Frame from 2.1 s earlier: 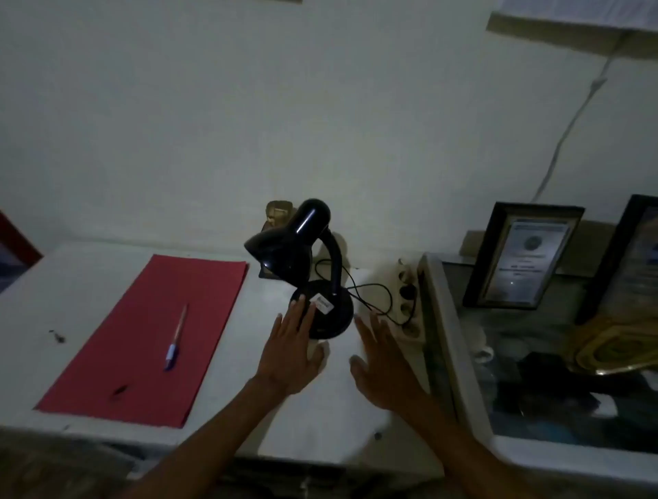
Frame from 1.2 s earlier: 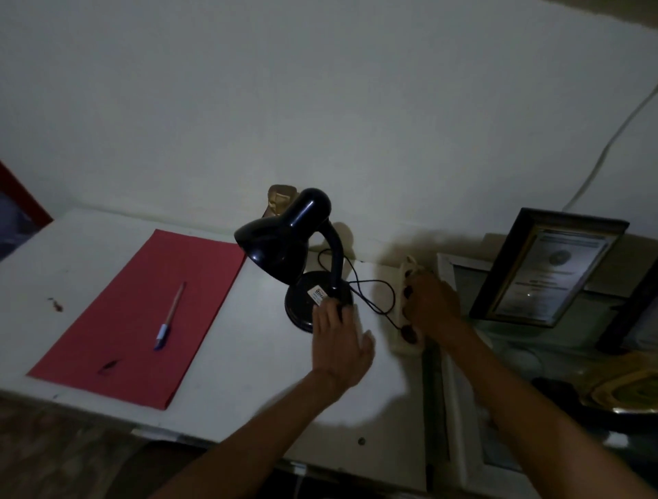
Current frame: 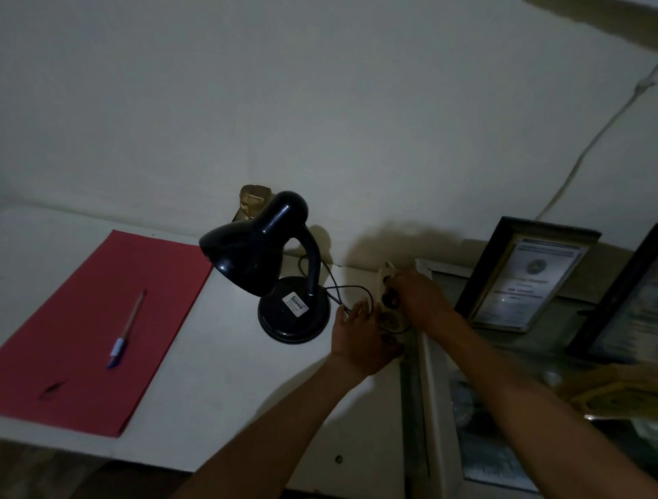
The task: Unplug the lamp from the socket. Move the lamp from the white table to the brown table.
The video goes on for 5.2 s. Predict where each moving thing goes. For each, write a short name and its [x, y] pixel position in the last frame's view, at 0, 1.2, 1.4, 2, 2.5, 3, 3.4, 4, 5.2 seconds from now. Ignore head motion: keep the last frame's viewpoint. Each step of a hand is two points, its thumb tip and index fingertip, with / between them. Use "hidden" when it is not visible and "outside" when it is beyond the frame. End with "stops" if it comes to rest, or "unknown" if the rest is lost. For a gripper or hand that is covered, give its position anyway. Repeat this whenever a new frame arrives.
black lamp plug with cord: [391, 297] [385, 283] [390, 262] [363, 307] [314, 340] [307, 365] [332, 342] [315, 326] [246, 307]
left hand: [401, 342]/[380, 300] [389, 329]/[396, 317] [378, 346]/[383, 342] [354, 348]/[368, 339] [324, 400]/[328, 394] [291, 359]/[283, 351] [296, 375]/[307, 354] [302, 336]/[325, 340] [258, 309]/[253, 301]
right hand: [398, 297]/[395, 295] [384, 289]/[390, 280] [393, 272]/[400, 266] [360, 307]/[350, 313] [322, 341]/[310, 342] [314, 364]/[311, 364] [333, 343]/[329, 340] [322, 327]/[326, 319] [305, 359]/[315, 277]

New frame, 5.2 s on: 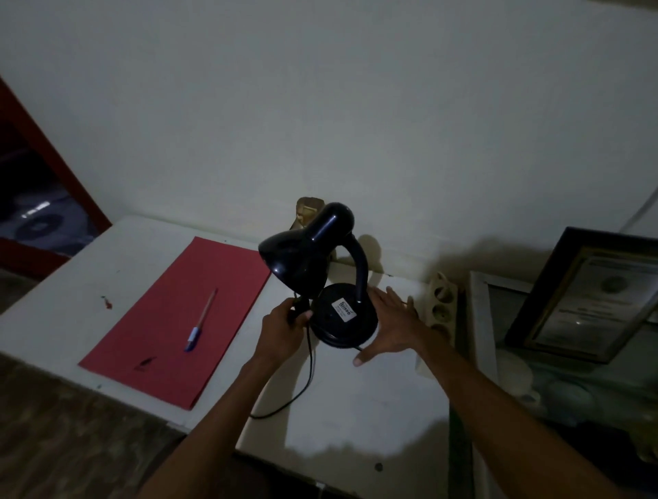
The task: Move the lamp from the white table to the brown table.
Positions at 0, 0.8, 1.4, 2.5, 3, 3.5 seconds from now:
black desk lamp: [316, 270] [306, 271] [296, 272] outside hidden hidden
black lamp plug with cord: [298, 309] [312, 306] [316, 316] outside hidden hidden
left hand: [309, 311]/[306, 304] [323, 303]/[323, 298] [327, 312]/[330, 298] outside unknown
right hand: [351, 363]/[365, 285] [324, 347]/[356, 296] [326, 361]/[356, 303] outside unknown

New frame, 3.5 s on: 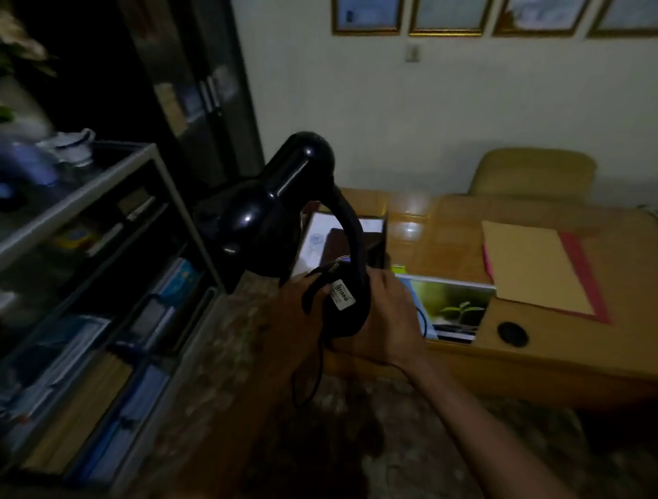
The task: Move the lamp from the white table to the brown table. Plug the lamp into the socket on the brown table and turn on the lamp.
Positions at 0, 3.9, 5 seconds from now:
black desk lamp: [290, 228] outside outside
black lamp plug with cord: [311, 291] outside outside
left hand: [327, 284]/[330, 277] outside outside
right hand: [323, 331]/[343, 280] outside outside

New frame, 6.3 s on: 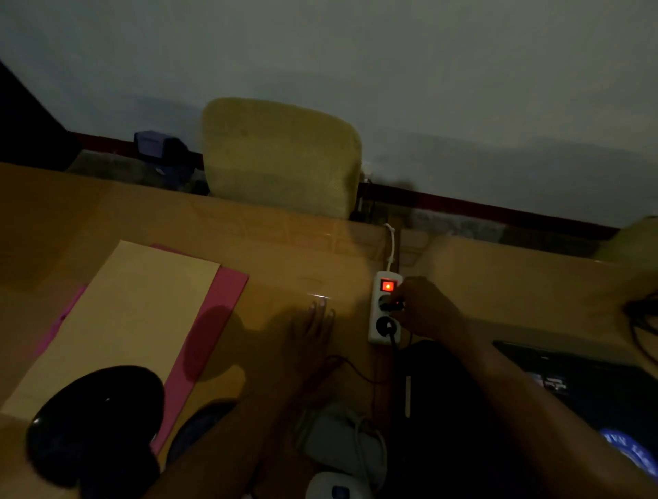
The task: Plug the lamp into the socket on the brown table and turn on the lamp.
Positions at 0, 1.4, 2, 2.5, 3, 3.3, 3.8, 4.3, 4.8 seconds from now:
black desk lamp: [118, 453] [118, 453] [118, 453] [118, 453] [144, 452] [166, 419] [158, 442] [152, 454] [143, 463]
left hand: [344, 355]/[331, 309] [352, 358]/[331, 308] [352, 361]/[329, 310] [342, 397]/[311, 337] outside outside/[177, 444] outside/[166, 461] outside/[171, 464] outside/[172, 461]
right hand: [394, 312]/[387, 301] [392, 301]/[399, 291] [385, 305]/[398, 296] [332, 346]/[332, 314] outside/[216, 458] [242, 498]/[233, 468] [236, 491]/[232, 487] [287, 401]/[281, 399] [281, 409]/[279, 382]

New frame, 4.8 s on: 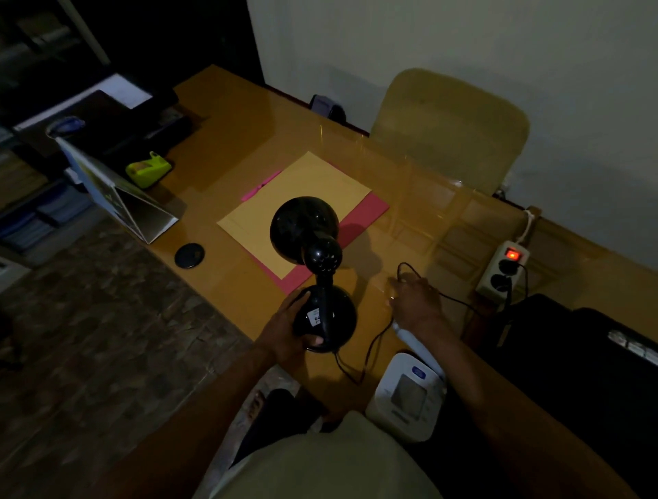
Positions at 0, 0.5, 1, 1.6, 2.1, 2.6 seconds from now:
left hand: [330, 342]/[310, 292] [324, 340]/[306, 291] [317, 335]/[303, 290] [308, 336]/[305, 298] [313, 340]/[307, 298] [318, 339]/[304, 295]
right hand: [391, 300]/[393, 285] [340, 328]/[325, 299] [331, 326]/[328, 312] [337, 326]/[325, 299] [336, 328]/[323, 298] [346, 340]/[337, 322]

